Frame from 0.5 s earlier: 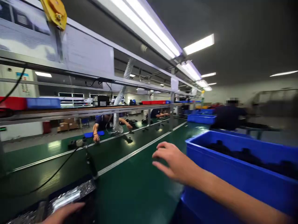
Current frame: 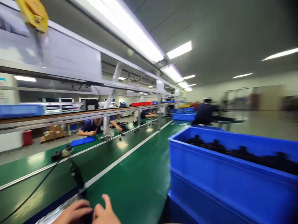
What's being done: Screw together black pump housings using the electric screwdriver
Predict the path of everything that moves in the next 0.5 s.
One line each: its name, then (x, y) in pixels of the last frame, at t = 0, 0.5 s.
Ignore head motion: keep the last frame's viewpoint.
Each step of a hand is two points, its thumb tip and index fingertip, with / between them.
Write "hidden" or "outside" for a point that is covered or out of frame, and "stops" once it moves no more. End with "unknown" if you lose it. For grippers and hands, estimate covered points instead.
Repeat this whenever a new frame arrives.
black pump housing: (88, 216) (192, 128)
right hand: outside (189, 113)/(193, 114)

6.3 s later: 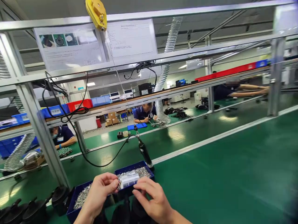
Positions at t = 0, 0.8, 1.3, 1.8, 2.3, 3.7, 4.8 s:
black pump housing: hidden (145, 217) (145, 217) (145, 217) (146, 210) (145, 209) (144, 211)
right hand: (135, 188)/(133, 188) (144, 196)/(139, 195) (153, 197)/(155, 203) (152, 198)/(155, 205) (152, 222)/(139, 191) outside (154, 210)/(140, 190)

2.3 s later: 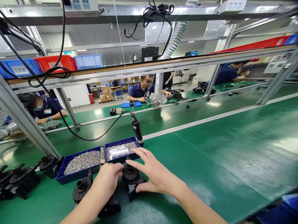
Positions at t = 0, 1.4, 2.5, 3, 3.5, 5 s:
left hand: (119, 173)/(124, 174) (116, 169)/(120, 161) (115, 160)/(120, 147) (115, 158)/(118, 142) (118, 161)/(122, 146) (89, 156)/(94, 155)
right hand: (136, 188)/(127, 165) (149, 208)/(146, 209) (139, 179)/(129, 164) (139, 179)/(132, 160) (138, 190)/(130, 169) unknown

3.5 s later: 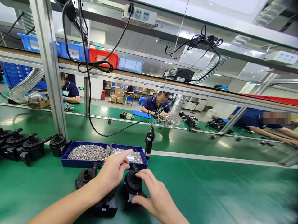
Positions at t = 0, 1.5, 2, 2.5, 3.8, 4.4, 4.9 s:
black pump housing: (133, 188) hidden hidden hidden (140, 174) stops
black pump housing: (105, 200) (105, 200) (105, 200) (105, 200) (105, 200) (107, 192) (108, 192)
left hand: (126, 164)/(134, 151) (98, 148)/(101, 149) (93, 158)/(96, 155) (95, 153)/(93, 152) (92, 178)/(96, 179) (88, 180)/(93, 184) (93, 180)/(97, 183)

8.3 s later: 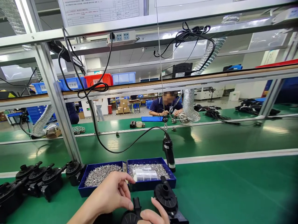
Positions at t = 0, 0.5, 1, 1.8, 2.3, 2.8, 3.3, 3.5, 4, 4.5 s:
black pump housing: hidden hidden (123, 219) outside stops
small silver screws: hidden hidden hidden (112, 164) (100, 188) (85, 218) (92, 197) (95, 185) (100, 182) hidden
left hand: (135, 216)/(136, 187) (108, 177)/(110, 171) (115, 170)/(110, 173) (112, 162)/(111, 166) (82, 211)/(84, 205) (82, 222)/(86, 214) (92, 201)/(94, 195) (97, 188)/(103, 179) (103, 182)/(107, 160) (96, 181)/(98, 180)

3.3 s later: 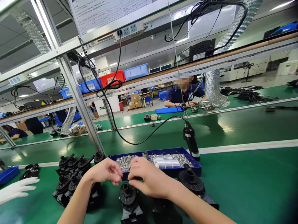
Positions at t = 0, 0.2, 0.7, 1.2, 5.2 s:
black pump housing: (95, 195) (95, 195) (95, 195) (95, 195) (87, 185)
small silver screws: (121, 180) (123, 170) (127, 168) hidden hidden
left hand: (122, 183)/(122, 179) (125, 172)/(128, 166) (129, 168)/(129, 150) (120, 170)/(122, 169) (91, 198)/(99, 170)
right hand: (130, 183)/(129, 184) (125, 170)/(122, 171) (129, 166)/(126, 168) (137, 202)/(133, 208) unknown

